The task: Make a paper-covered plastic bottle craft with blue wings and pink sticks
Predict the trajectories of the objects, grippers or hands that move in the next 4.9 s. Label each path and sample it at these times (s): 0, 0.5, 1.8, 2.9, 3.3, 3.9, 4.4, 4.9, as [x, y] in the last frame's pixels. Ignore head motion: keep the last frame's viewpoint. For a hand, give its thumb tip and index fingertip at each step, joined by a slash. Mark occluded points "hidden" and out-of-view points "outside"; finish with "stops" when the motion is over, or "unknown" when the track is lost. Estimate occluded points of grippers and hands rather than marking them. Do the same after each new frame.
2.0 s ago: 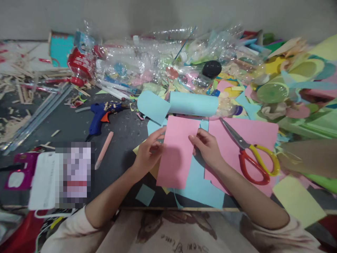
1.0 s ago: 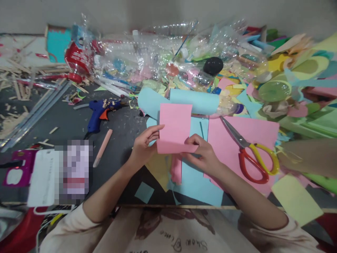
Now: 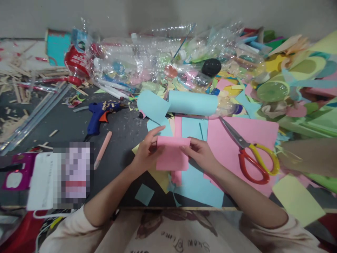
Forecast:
pink paper sheet: [173, 153] [172, 155] [173, 155] [175, 166] [180, 148] [174, 152] [175, 142] [179, 137]
left hand: [168, 145]/[166, 129] [166, 143]/[168, 138] [167, 142]/[169, 139] [169, 151]/[176, 150] [168, 146]/[171, 136] [164, 140]/[167, 137] [159, 136]/[149, 124] [162, 139]/[164, 140]
right hand: [178, 146]/[183, 152] [181, 143]/[188, 150] [181, 142]/[188, 152] [178, 150]/[181, 158] [189, 136]/[192, 145] [182, 143]/[191, 152] [189, 138]/[193, 149] [192, 135]/[195, 145]

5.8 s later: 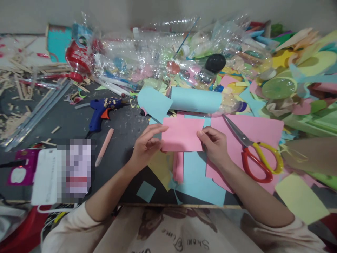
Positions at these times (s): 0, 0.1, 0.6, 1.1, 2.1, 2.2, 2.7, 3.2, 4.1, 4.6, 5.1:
pink paper sheet: [182, 135] [182, 135] [181, 139] [179, 134] [181, 143] [177, 140] [177, 139] [176, 140] [169, 137] stops
red and yellow scissors: [251, 148] [251, 148] [251, 148] [251, 148] [251, 148] [251, 148] [251, 148] [251, 148] [250, 147] [249, 147] [232, 150]
left hand: [164, 141]/[168, 129] [164, 142]/[167, 125] [165, 141]/[154, 112] [163, 136]/[161, 128] [167, 141]/[170, 140] [164, 140]/[167, 137] [169, 142]/[170, 135] [170, 145]/[176, 136] [162, 138]/[168, 133] [163, 138]/[165, 132] [165, 140]/[165, 134]
right hand: [197, 131]/[199, 141] [197, 131]/[198, 141] [195, 132]/[200, 143] [193, 136]/[196, 145] [211, 125]/[203, 126] [202, 130]/[203, 126] [185, 146]/[183, 142] [185, 146]/[180, 137] unknown

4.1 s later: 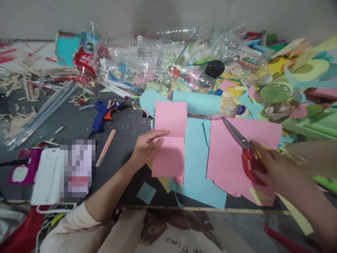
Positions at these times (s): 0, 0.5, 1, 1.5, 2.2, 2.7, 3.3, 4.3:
pink paper sheet: [170, 138] [170, 137] [170, 138] [172, 138] [172, 138] [173, 138] [174, 141] [179, 139]
red and yellow scissors: [250, 150] [249, 149] [232, 152] [220, 150] [220, 149] [222, 149] [219, 151] [218, 151]
left hand: [163, 139]/[169, 135] [164, 139]/[166, 133] [166, 141]/[167, 135] [167, 142]/[169, 137] [165, 143]/[169, 138] [163, 146]/[172, 137] [165, 148]/[175, 137] [166, 145]/[173, 133]

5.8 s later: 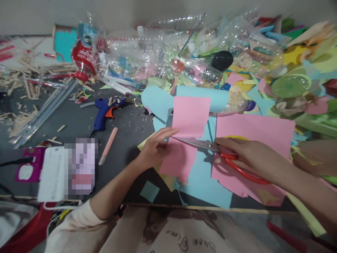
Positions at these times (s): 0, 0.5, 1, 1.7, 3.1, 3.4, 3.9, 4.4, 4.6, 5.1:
pink paper sheet: [185, 136] [182, 113] [175, 122] [182, 138] [179, 154] stops
pink paper half sheet: hidden [171, 150] [152, 180] stops
red and yellow scissors: [220, 149] [255, 148] [258, 149] [261, 149] stops
left hand: [168, 147]/[180, 131] [168, 138]/[172, 126] [164, 134]/[164, 131] [171, 138]/[167, 126] [170, 138]/[177, 141] [170, 141]/[179, 142] [171, 140]/[178, 137] [174, 140]/[176, 141] [175, 139]/[176, 140] [173, 139]/[175, 138]
right hand: [217, 153]/[212, 149] [257, 156]/[248, 145] [263, 153]/[253, 145] [189, 132]/[190, 133] [184, 138]/[179, 135] [182, 141]/[179, 138] [180, 141]/[178, 138] [180, 139]/[180, 140] stops

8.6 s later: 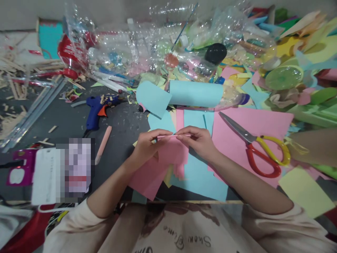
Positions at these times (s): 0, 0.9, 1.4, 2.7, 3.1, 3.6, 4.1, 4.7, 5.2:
right hand: [175, 136]/[174, 138] [176, 135]/[176, 138] [176, 135]/[176, 135] [175, 138]/[178, 144] [175, 138]/[176, 142] [175, 137]/[179, 145] stops

